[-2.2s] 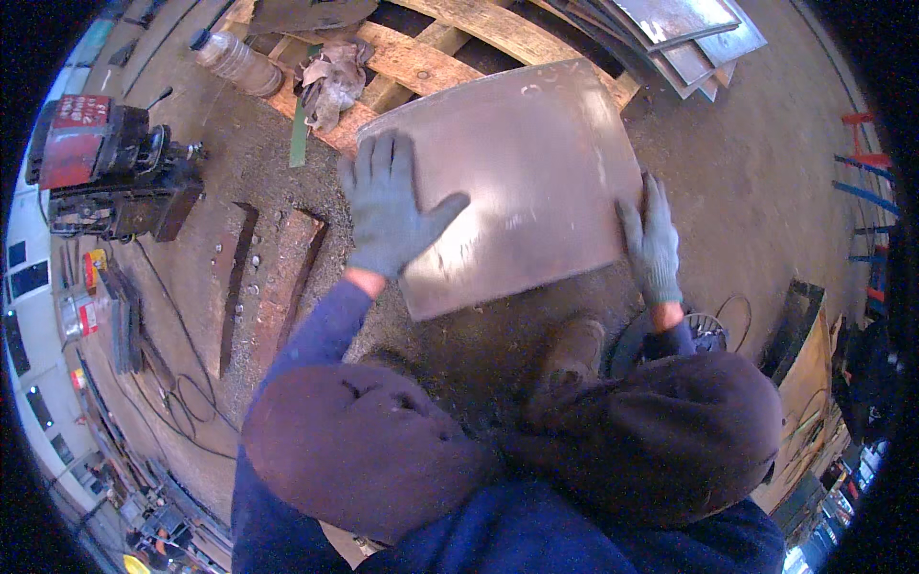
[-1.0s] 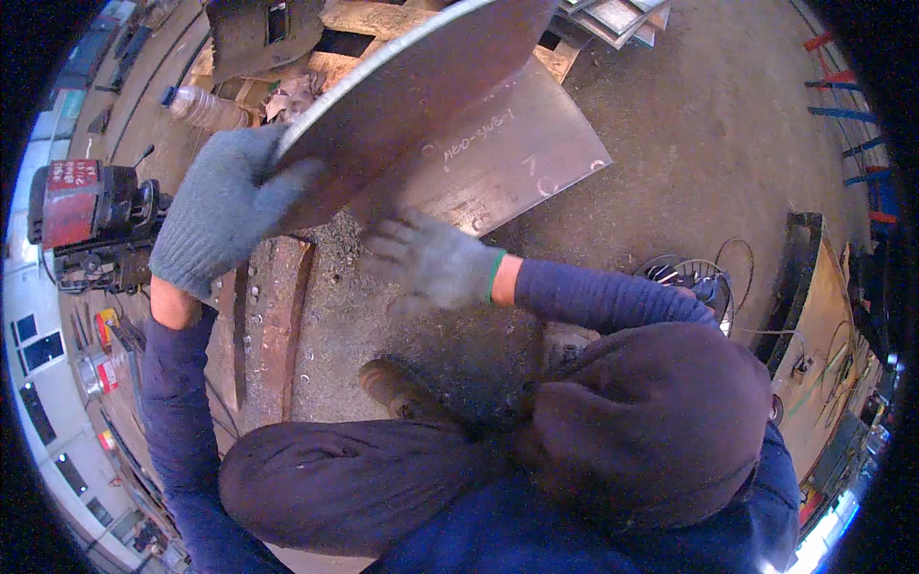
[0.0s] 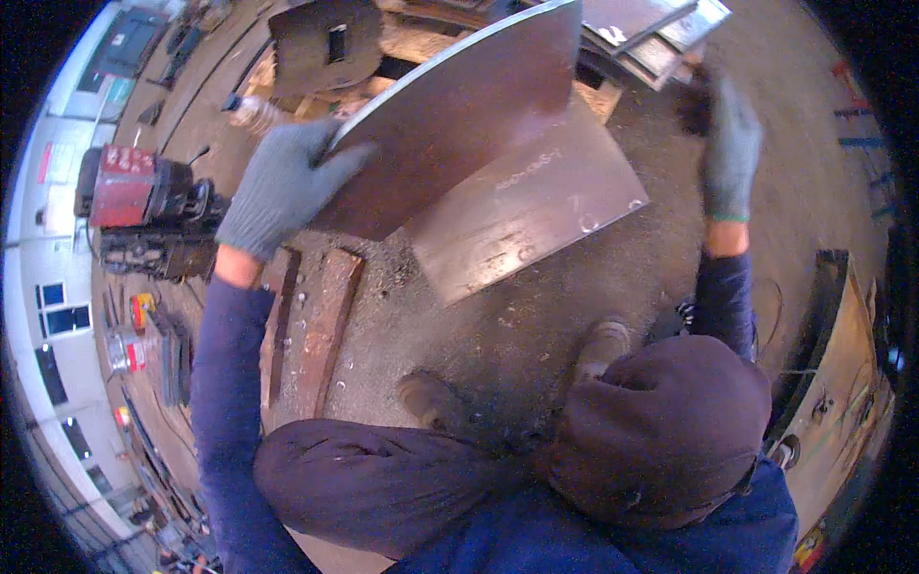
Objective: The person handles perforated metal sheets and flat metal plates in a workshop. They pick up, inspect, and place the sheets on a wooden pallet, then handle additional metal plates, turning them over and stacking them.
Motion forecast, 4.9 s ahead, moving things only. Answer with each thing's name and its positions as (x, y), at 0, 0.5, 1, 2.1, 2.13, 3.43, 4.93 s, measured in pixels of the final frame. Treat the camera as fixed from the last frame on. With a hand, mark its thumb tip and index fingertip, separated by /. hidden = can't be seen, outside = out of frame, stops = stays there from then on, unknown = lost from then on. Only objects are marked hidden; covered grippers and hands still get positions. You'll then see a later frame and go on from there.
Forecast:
smooth grey steel plate: (445, 118) (524, 216) (514, 185) (526, 179) (525, 176) (560, 164) (516, 197)
left hand: (364, 159)/(355, 132) (505, 322)/(535, 268) (424, 167)/(394, 139) (482, 307)/(455, 295) (482, 305)/(457, 296) (434, 254)/(427, 253) (417, 175)/(396, 163)
right hand: (699, 74)/(681, 69) (663, 183)/(653, 176) (617, 133)/(636, 130) (639, 150)/(643, 150) (639, 150)/(642, 148) (638, 140)/(646, 137) (629, 166)/(633, 159)

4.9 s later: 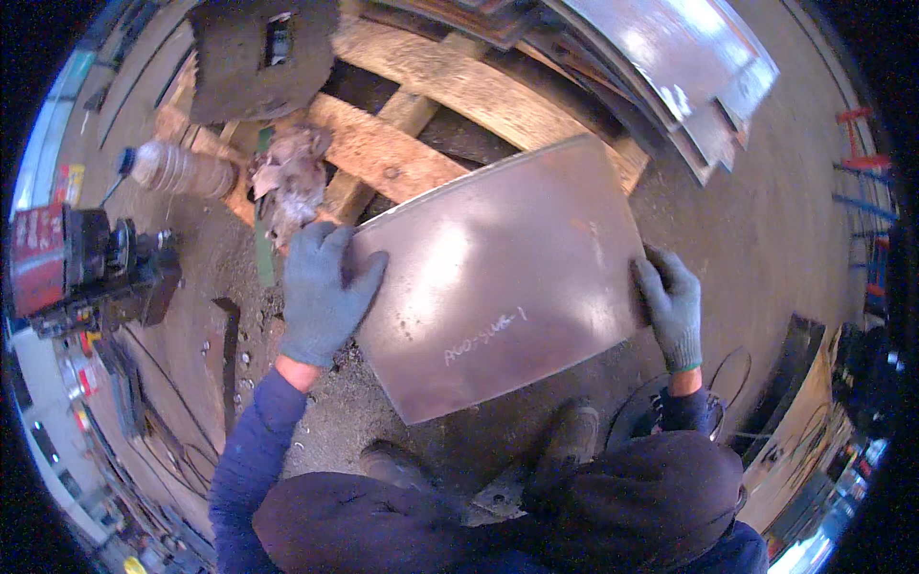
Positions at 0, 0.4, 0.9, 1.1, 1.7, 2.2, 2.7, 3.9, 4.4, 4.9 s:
smooth grey steel plate: (495, 277) (517, 273) (527, 280) (525, 280) (531, 285) (530, 283) (528, 284) (522, 293) stops
rust-streaked steel plate marked A60-SUB-1: (653, 43) (653, 43) (653, 43) (653, 43) (653, 43) (653, 43) (653, 43) (653, 43) (678, 13) (678, 24)
left hand: (374, 252)/(345, 232) (372, 242)/(339, 225) (499, 171)/(445, 151) (509, 163)/(452, 143) (523, 148)/(480, 127) (525, 144)/(484, 125) (529, 136)/(490, 116) (357, 309)/(341, 297) (420, 294)/(369, 234) (423, 284)/(369, 221)
right hand: (639, 261)/(641, 245) (644, 323)/(642, 294) (631, 317)/(636, 281) (628, 316)/(634, 279) (629, 316)/(634, 280) (630, 314)/(634, 280) (630, 314)/(636, 284) (662, 133)/(690, 83) outside outside

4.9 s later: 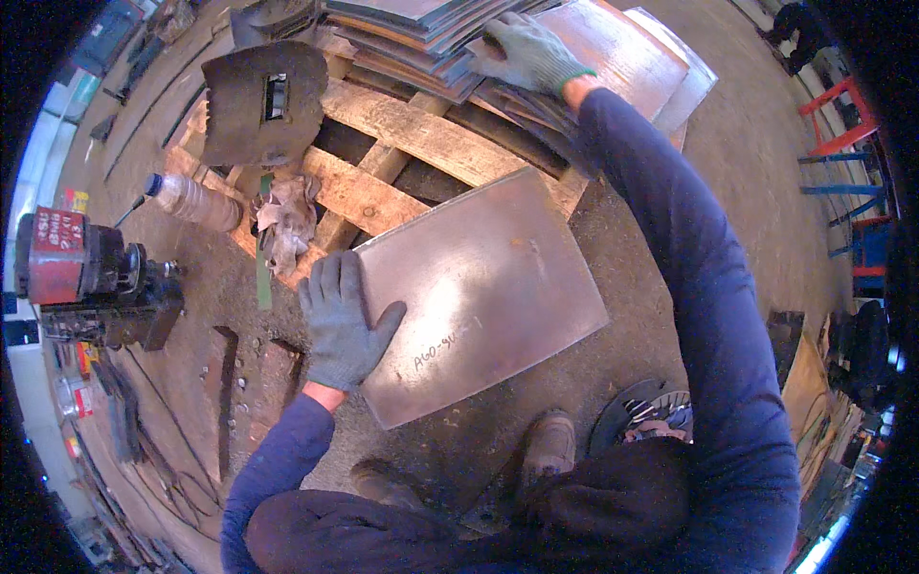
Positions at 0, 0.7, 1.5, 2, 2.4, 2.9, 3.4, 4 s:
rust-streaked steel plate marked A60-SUB-1: (596, 55) (608, 97) (561, 213) (486, 312) (462, 292) (463, 280) (451, 292) (436, 291)
left hand: (393, 307)/(346, 253) (564, 177)/(552, 194) (496, 254)/(479, 247) (354, 339)/(377, 338) (340, 383)/(304, 349) (428, 405)/(366, 376) (427, 411)/(373, 377) (434, 398)/(377, 368)
right hand: (477, 53)/(489, 31) (664, 158)/(649, 171) (678, 150)/(667, 156) (620, 244)/(634, 256) (605, 236)/(617, 212) (588, 239)/(596, 235) (529, 189)/(539, 150) (403, 214)/(422, 200)

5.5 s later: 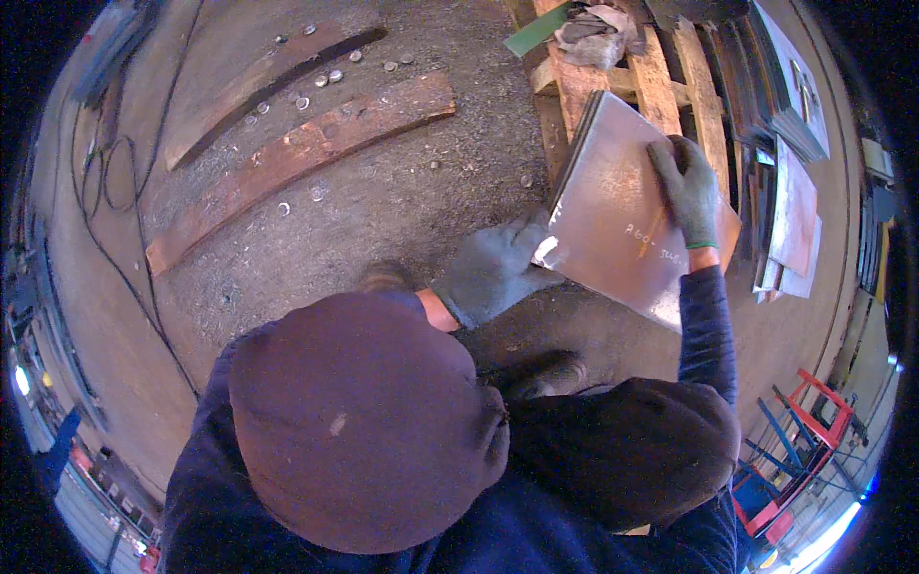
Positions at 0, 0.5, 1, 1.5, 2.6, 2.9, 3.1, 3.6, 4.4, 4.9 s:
rust-streaked steel plate marked A60-SUB-1: (632, 212) (627, 211) (642, 219) (634, 224) (634, 226) (637, 228) (639, 230) (635, 228) (632, 226) (592, 176)
left hand: (550, 281)/(546, 214) (546, 277)/(545, 224) (534, 272)/(535, 237) (534, 267)/(533, 243) (714, 204)/(696, 157) (714, 198)/(697, 149) (714, 203)/(696, 154) (712, 200)/(696, 151) (709, 204)/(702, 152) (611, 86)/(601, 47)
right hand: (663, 148)/(678, 141) (686, 155)/(703, 151) (709, 290)/(708, 290) (701, 290)/(705, 291) (662, 317)/(675, 302) (667, 319)/(682, 303) (666, 319)/(681, 305) (667, 319)/(680, 303) (662, 318)/(672, 303) (581, 371)/(588, 367)

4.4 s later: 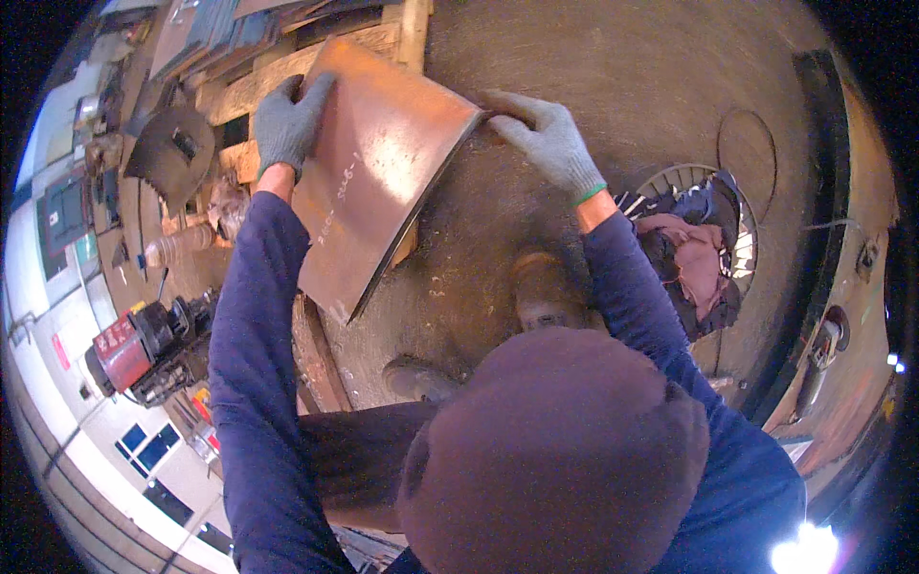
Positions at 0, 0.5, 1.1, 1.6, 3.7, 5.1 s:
rust-streaked steel plate marked A60-SUB-1: (373, 169) (366, 169) (362, 174) (350, 170) (367, 186) (335, 223)
left hand: (331, 78)/(298, 84) (255, 214)/(242, 202) (281, 193)/(269, 204) (265, 173)/(259, 199) (269, 221)/(247, 212) (365, 304)/(346, 300)
right hand: (494, 121)/(486, 93) (574, 230)/(580, 215) (490, 76)/(484, 80) (491, 106)/(474, 98) (514, 127)/(504, 140) (285, 153)/(289, 123)

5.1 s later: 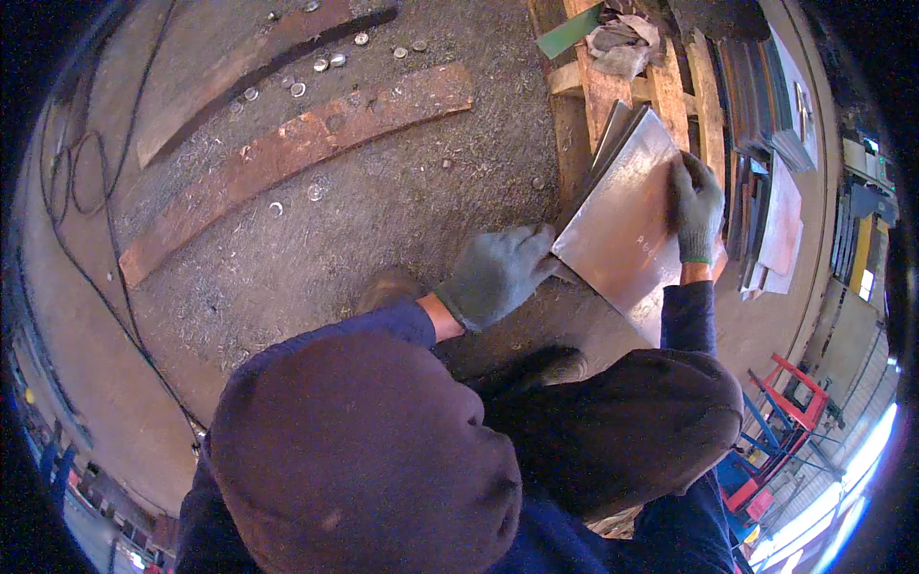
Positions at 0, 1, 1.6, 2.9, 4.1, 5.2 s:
left hand: (554, 266)/(549, 235) (615, 166)/(608, 147) (618, 159)/(612, 141) (535, 248)/(537, 224) (544, 245)/(531, 201) (702, 216)/(690, 164)
right hand: (677, 160)/(685, 155) (716, 264)/(706, 262) (713, 262)/(708, 258) (701, 288)/(724, 278) (663, 143)/(670, 135) (621, 319)/(615, 298)

